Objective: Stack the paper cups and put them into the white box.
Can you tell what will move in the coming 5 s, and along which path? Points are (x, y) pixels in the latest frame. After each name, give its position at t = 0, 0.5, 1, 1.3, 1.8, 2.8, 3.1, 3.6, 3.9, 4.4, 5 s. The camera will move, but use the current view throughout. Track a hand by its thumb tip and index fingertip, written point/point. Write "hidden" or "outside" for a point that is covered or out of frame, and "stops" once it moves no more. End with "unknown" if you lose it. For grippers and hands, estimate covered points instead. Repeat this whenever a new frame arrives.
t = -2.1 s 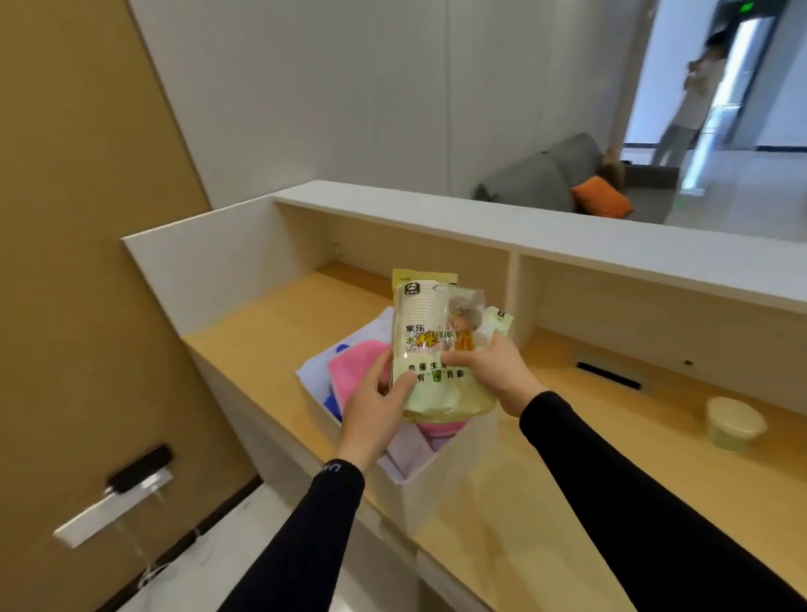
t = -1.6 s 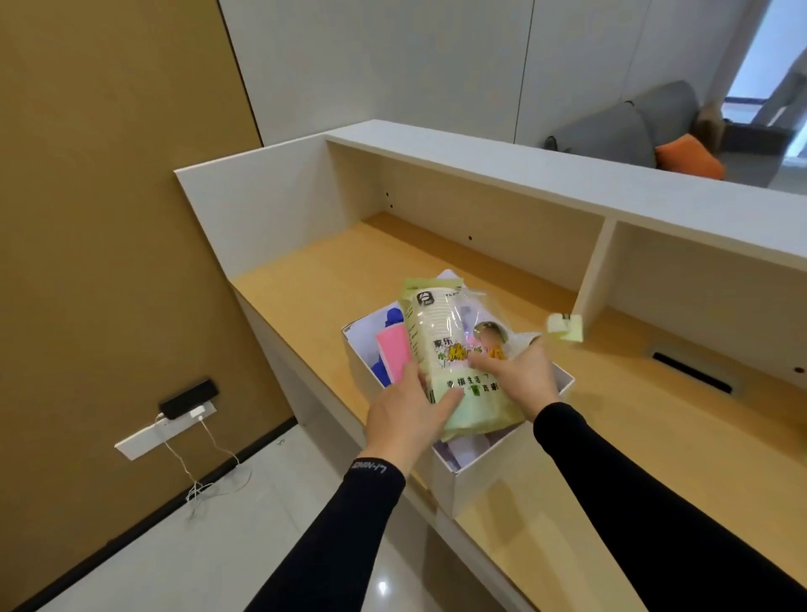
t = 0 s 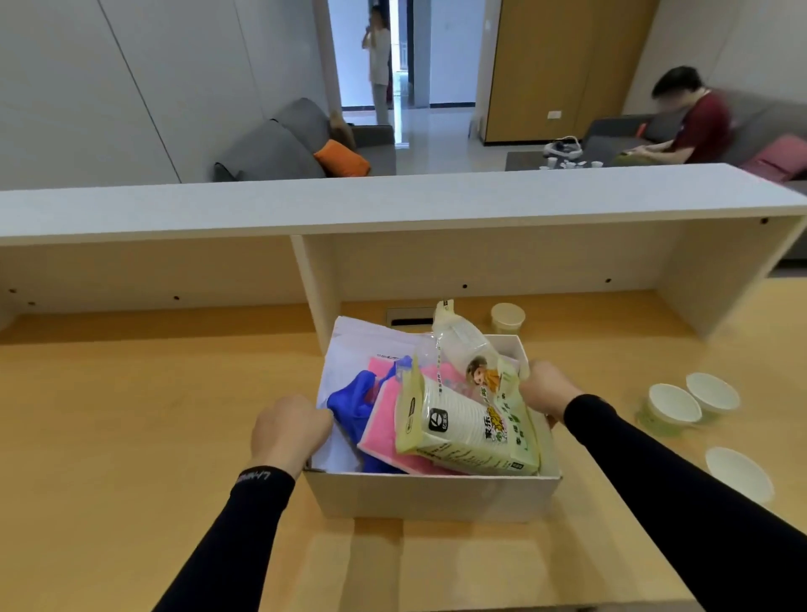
white box: (431, 429) (416, 419) stops
paper cup: (736, 480) (736, 480) (771, 477) (771, 461) (706, 350) (738, 328) (767, 343) (708, 382) (602, 283) (512, 288) (544, 271)
paper cup: (668, 410) (668, 410) (668, 410) (668, 410) (668, 410) (707, 348) (737, 362) (692, 398) (588, 300) (510, 304) (538, 286)
paper cup: (709, 397) (709, 397) (709, 397) (709, 397) (709, 397) (709, 397) (709, 397) (700, 402) (596, 302) (514, 308) (541, 291)
paper cup: (507, 319) (507, 319) (507, 319) (507, 319) (507, 319) (507, 319) (507, 319) (507, 319) (507, 319) (507, 319) (543, 299)
left hand: (314, 411)/(306, 433) (518, 320)/(518, 306) (779, 507)/(717, 428) (777, 492)/(735, 432) (706, 371)/(660, 323) (754, 356)/(727, 323) (780, 373)/(755, 338) (723, 409)/(678, 352) (614, 307)/(587, 279) (519, 311)/(502, 300) (565, 288)/(533, 272)
right hand: (519, 384)/(516, 396) (648, 360)/(648, 347) (762, 438)/(751, 452) (755, 425)/(736, 446) (718, 343)/(701, 355) (746, 321)/(718, 340) (779, 336)/(752, 351) (720, 372)/(698, 376) (617, 269)/(598, 278) (528, 282)/(516, 294) (563, 260)/(550, 267)

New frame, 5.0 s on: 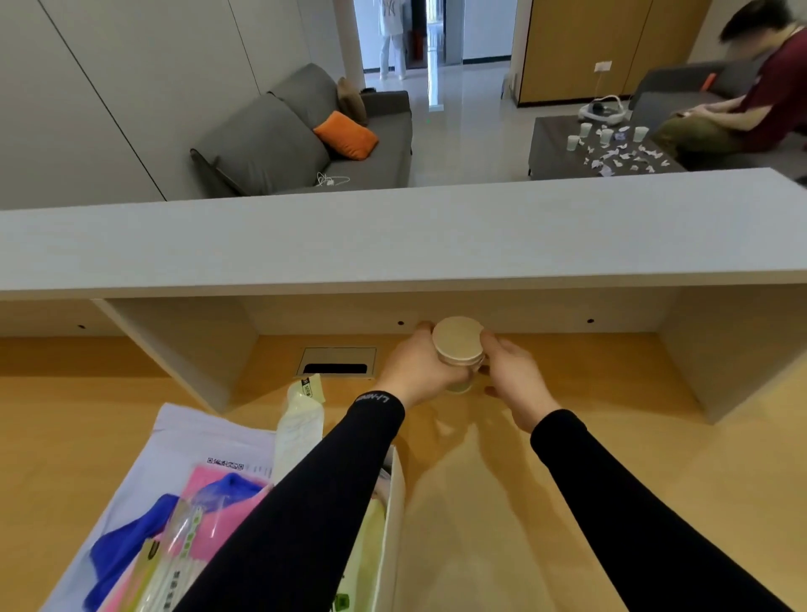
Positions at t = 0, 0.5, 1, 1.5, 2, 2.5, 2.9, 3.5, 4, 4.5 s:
white box: (240, 530) (240, 530) (240, 530) (240, 530) (240, 530) (263, 572) (130, 586) outside outside outside
paper cup: (458, 341) (392, 369) (325, 452) (370, 505) (341, 466) stops
paper cup: (458, 355) (394, 397) (325, 474) (369, 524) (346, 476) stops
paper cup: (458, 365) (395, 416) (329, 491) (374, 536) (355, 483) stops
paper cup: (459, 377) (399, 437) (335, 516) (377, 557) (360, 497) stops
left hand: (480, 371)/(450, 336) (429, 431)/(388, 365) (317, 495)/(286, 419) (365, 556)/(334, 471) (58, 496)/(76, 502) (90, 576)/(113, 576) outside outside outside outside
right hand: (486, 327)/(472, 332) (442, 366)/(416, 364) (334, 471)/(351, 425) (373, 562)/(383, 528) (368, 552)/(377, 519) outside/(345, 585) outside/(228, 591) outside outside outside

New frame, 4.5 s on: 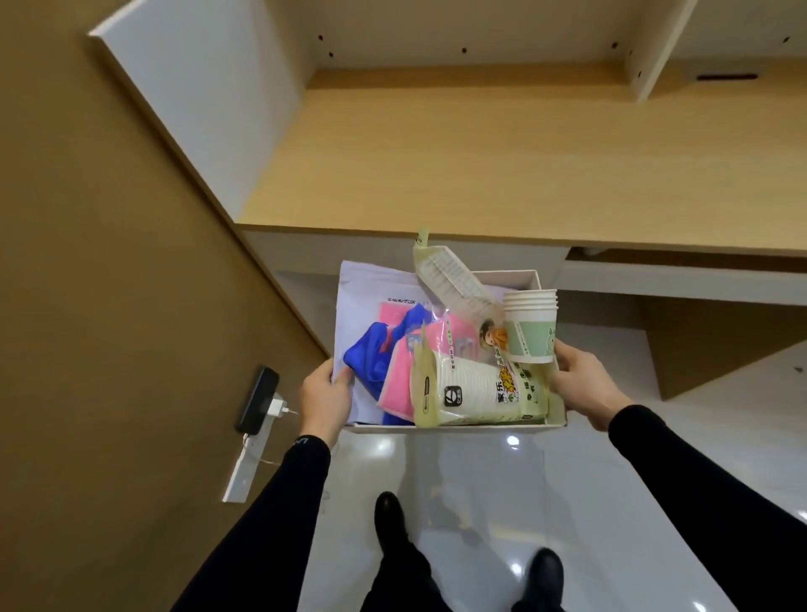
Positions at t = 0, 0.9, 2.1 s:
white box: (450, 353) (418, 370) (403, 337)
left hand: (349, 364)/(356, 381) (368, 375)/(374, 371) (354, 343)/(354, 345)
right hand: (539, 369)/(525, 335) (462, 390)/(455, 367) (442, 353)/(453, 344)

